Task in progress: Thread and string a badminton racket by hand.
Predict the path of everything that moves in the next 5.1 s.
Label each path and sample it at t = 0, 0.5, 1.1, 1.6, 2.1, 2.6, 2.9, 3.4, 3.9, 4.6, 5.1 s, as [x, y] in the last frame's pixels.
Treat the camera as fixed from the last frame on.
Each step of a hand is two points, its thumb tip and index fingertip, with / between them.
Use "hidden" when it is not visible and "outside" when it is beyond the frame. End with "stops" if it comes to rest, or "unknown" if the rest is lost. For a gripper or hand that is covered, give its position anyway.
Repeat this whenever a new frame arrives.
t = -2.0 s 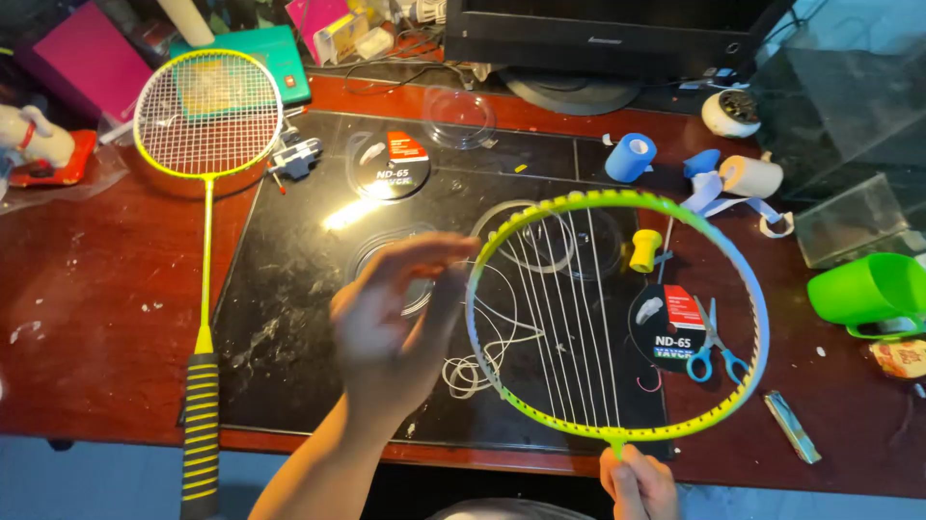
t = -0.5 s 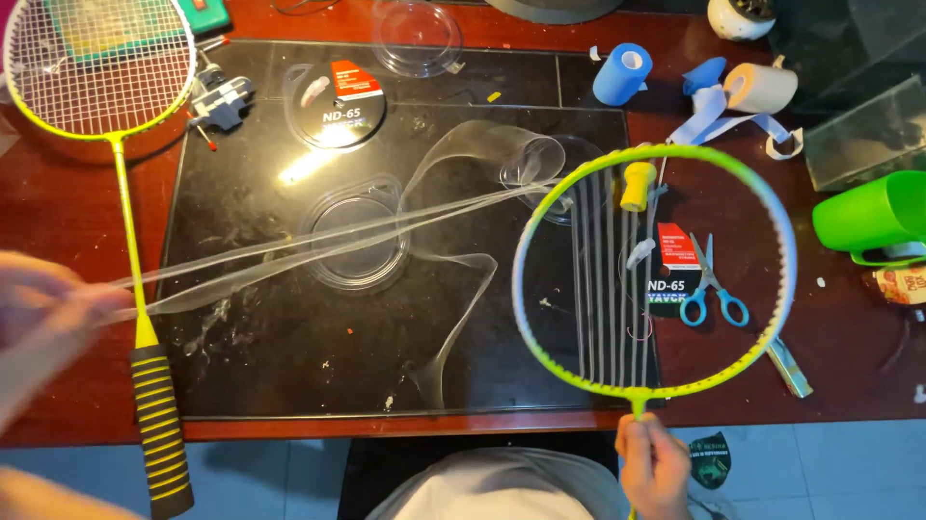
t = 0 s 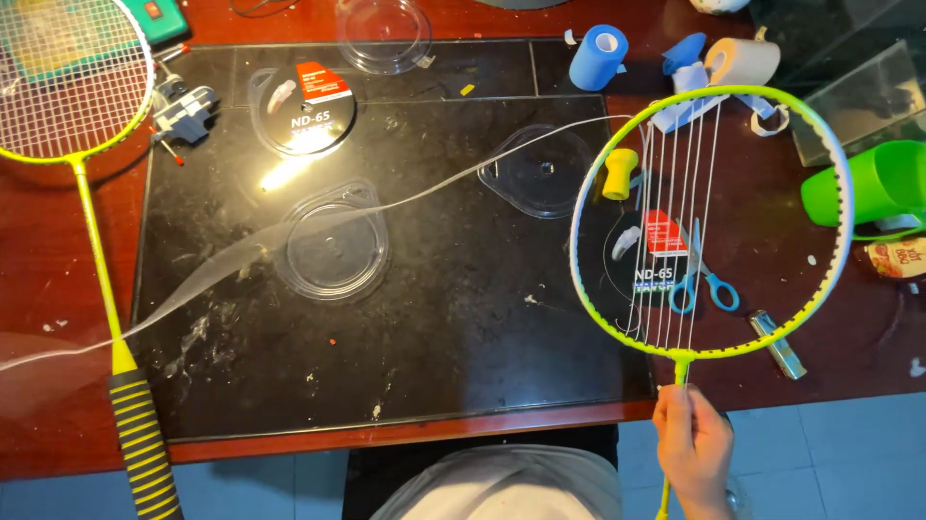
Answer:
partly strung yellow-green and blue badminton racket: [706, 238] [681, 248] [691, 255] [676, 248] [668, 259] [660, 268] [663, 268] [669, 276] [678, 282] [676, 292] [671, 296]
white badminton string: hidden [312, 255] [435, 220] [435, 220] [435, 220] [440, 201] [439, 212] [484, 161] [503, 147] [504, 139] [514, 143]
clear teardrop-shaped plastic string case: [333, 246] [333, 246] [333, 246] [333, 246] [333, 246] [333, 246] [354, 244] [355, 252] stops
right hand: [676, 391]/[661, 410] [662, 398]/[652, 421] [660, 406]/[652, 424] [662, 401]/[650, 417] [657, 405]/[646, 420] [654, 409]/[646, 425] [654, 409]/[645, 423] [659, 415]/[649, 428] [664, 419]/[650, 434] [668, 421]/[649, 428] [664, 425]/[651, 440]

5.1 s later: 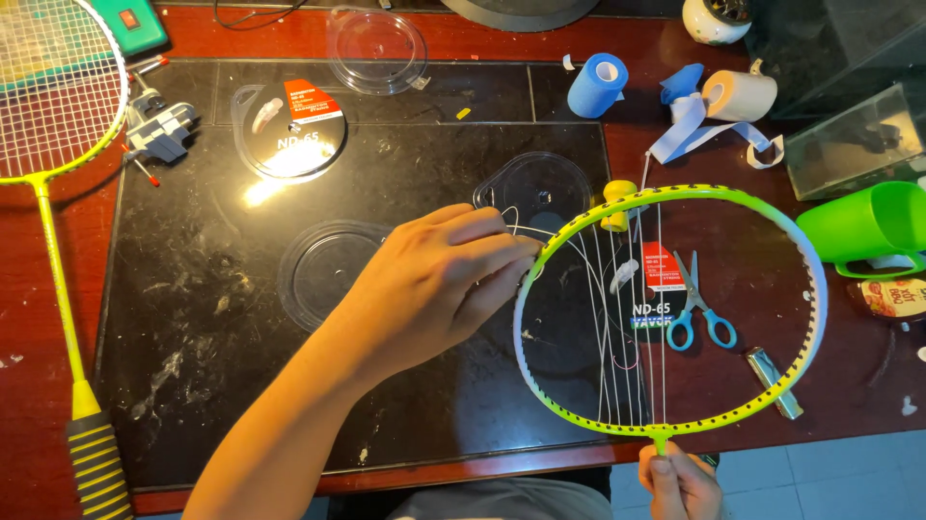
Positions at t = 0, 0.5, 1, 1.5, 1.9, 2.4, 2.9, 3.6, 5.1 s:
partly strung yellow-green and blue badminton racket: [668, 321] [651, 321] [617, 302] [604, 285] [602, 287] [598, 286] [594, 270] [590, 257] [584, 212]
white badminton string: [538, 234] [492, 214] [532, 232] [540, 247] [545, 248] [539, 252] [555, 238] [587, 230] [606, 296]
left hand: [520, 281]/[526, 257] [541, 275]/[537, 250] [534, 300]/[554, 272] [550, 427]/[563, 404] [555, 421]/[564, 400] [558, 424]/[559, 403] [552, 433]/[565, 406] [562, 434]/[569, 413] [552, 406]/[536, 408]
right hand: [661, 455]/[647, 468] [652, 455]/[638, 458] [642, 456]/[637, 478] [635, 456]/[630, 477] [631, 456]/[626, 476] [627, 458]/[621, 476] [629, 446]/[621, 472] [630, 431]/[620, 461] [586, 386]/[559, 398]

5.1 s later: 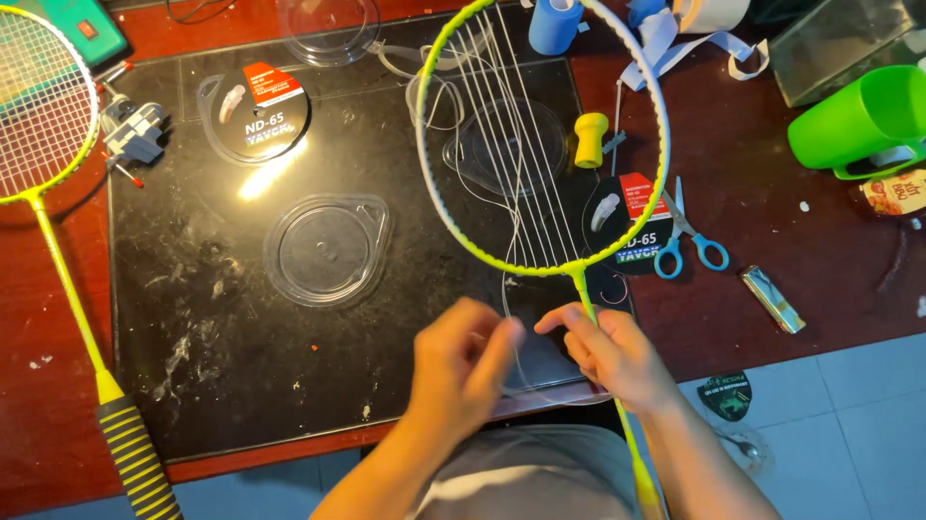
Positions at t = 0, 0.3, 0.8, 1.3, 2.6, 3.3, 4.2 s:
partly strung yellow-green and blue badminton racket: [546, 144] [536, 146] [568, 188] [605, 176] [567, 186] [605, 169] [588, 164]
white badminton string: [499, 202] [500, 227] [496, 247] hidden [492, 279] [467, 350] [498, 268]
left hand: [519, 335]/[507, 340] [504, 282]/[512, 279] [517, 351]/[517, 350] unknown
right hand: [565, 318]/[543, 333] [571, 312]/[546, 340] [557, 299]/[546, 311] [585, 290]/[566, 307] [560, 300]/[548, 321] [588, 281]/[570, 300] [571, 282]/[558, 300]

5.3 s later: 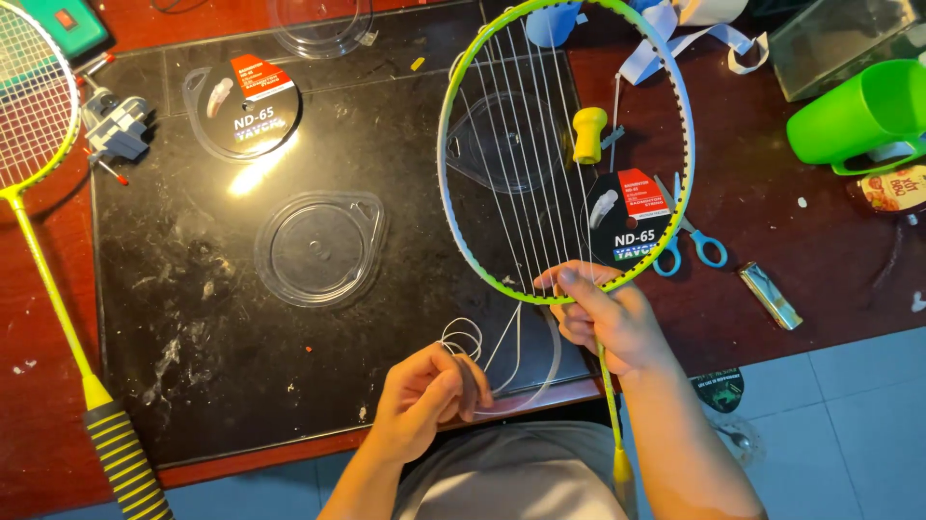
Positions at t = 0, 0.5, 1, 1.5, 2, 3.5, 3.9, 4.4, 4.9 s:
partly strung yellow-green and blue badminton racket: [567, 165] [578, 165] [556, 204] [583, 204] [594, 192] [587, 196] [584, 199] [586, 200] [569, 219]
white badminton string: [489, 347] [479, 367] [477, 337] [480, 362] [431, 345] [487, 296] [492, 287] [460, 314] [465, 365]
left hand: [452, 375]/[454, 393] [424, 357]/[432, 378] [489, 327]/[494, 332] [486, 365]/[483, 377] [400, 356]/[397, 342] [451, 210]/[449, 189] [456, 184]/[453, 177] [471, 181]/[423, 140] [456, 192]/[450, 176]
right hand: [562, 277]/[544, 295] [572, 280]/[553, 289] [568, 318]/[557, 323] [587, 314]/[578, 325] [592, 302]/[585, 314] [582, 304]/[575, 313] [579, 305]/[575, 315] [581, 305]/[576, 316] [590, 330]/[589, 321]

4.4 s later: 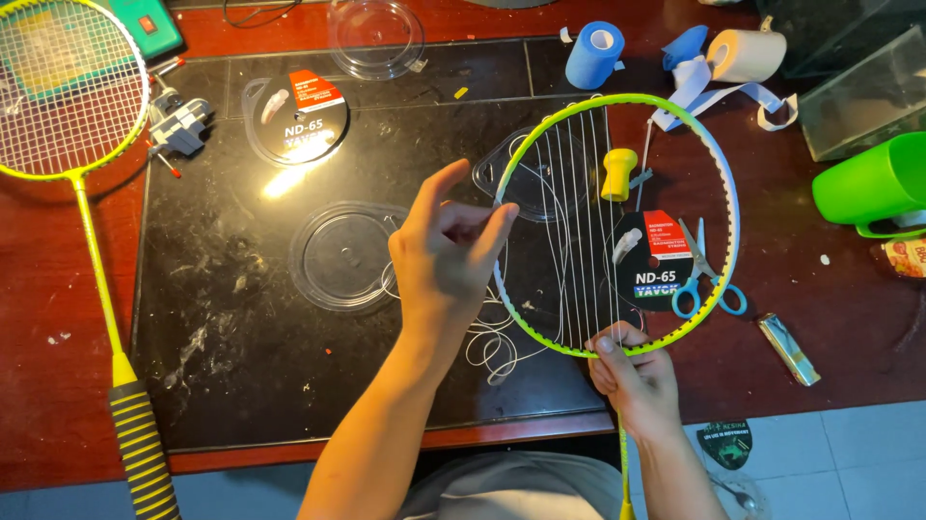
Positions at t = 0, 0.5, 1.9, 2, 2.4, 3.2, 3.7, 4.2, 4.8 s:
partly strung yellow-green and blue badminton racket: [615, 240] [598, 256] [590, 249] [591, 249] [594, 249] [598, 251] [594, 257] [586, 251] [595, 253]
white badminton string: [489, 335] [488, 385] [497, 356] [499, 355] [505, 353] [500, 356] [493, 359] [497, 347] [498, 346]
left hand: [512, 213]/[471, 171] [496, 220]/[491, 205] [493, 244]/[494, 205] [493, 243]/[495, 202] [494, 242]/[494, 202] [495, 241]/[494, 200] [488, 234]/[495, 210] [470, 217]/[477, 201] [392, 199]/[398, 181]
right hand: [602, 341]/[596, 352] [610, 367]/[608, 358] [531, 227]/[539, 225] [530, 227]/[537, 224] [527, 226]/[533, 222] [520, 226]/[525, 220] [515, 239]/[521, 218] [602, 375]/[590, 367] [608, 372]/[596, 368]

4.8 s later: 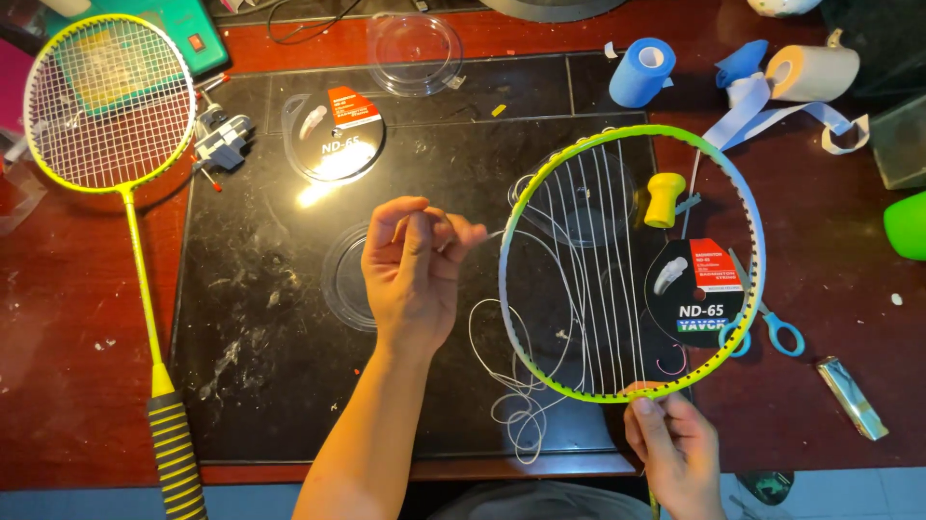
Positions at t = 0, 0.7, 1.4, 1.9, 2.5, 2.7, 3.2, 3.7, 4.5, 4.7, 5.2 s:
white badminton string: [524, 383] [524, 379] [522, 382] [523, 382] [522, 385] [520, 387] [516, 387] [514, 382] [536, 340] [503, 341] [522, 349]
left hand: [419, 225]/[426, 207] [474, 257]/[473, 244] [481, 266]/[478, 251] [481, 268]/[478, 252] [488, 270]/[487, 257] [490, 275]/[485, 256] [491, 279]/[482, 262] [500, 286]/[502, 261] [554, 418]/[560, 409] outside/[586, 505] [486, 275]/[484, 262]
right hand: [643, 405]/[630, 399] [642, 408]/[628, 401] [642, 409]/[628, 402] [642, 408]/[628, 401] [640, 410]/[627, 402] [639, 410]/[626, 402] [637, 410]/[623, 403] [631, 410]/[620, 400] [625, 410]/[615, 403] [628, 407]/[617, 399] [621, 401]/[614, 408]

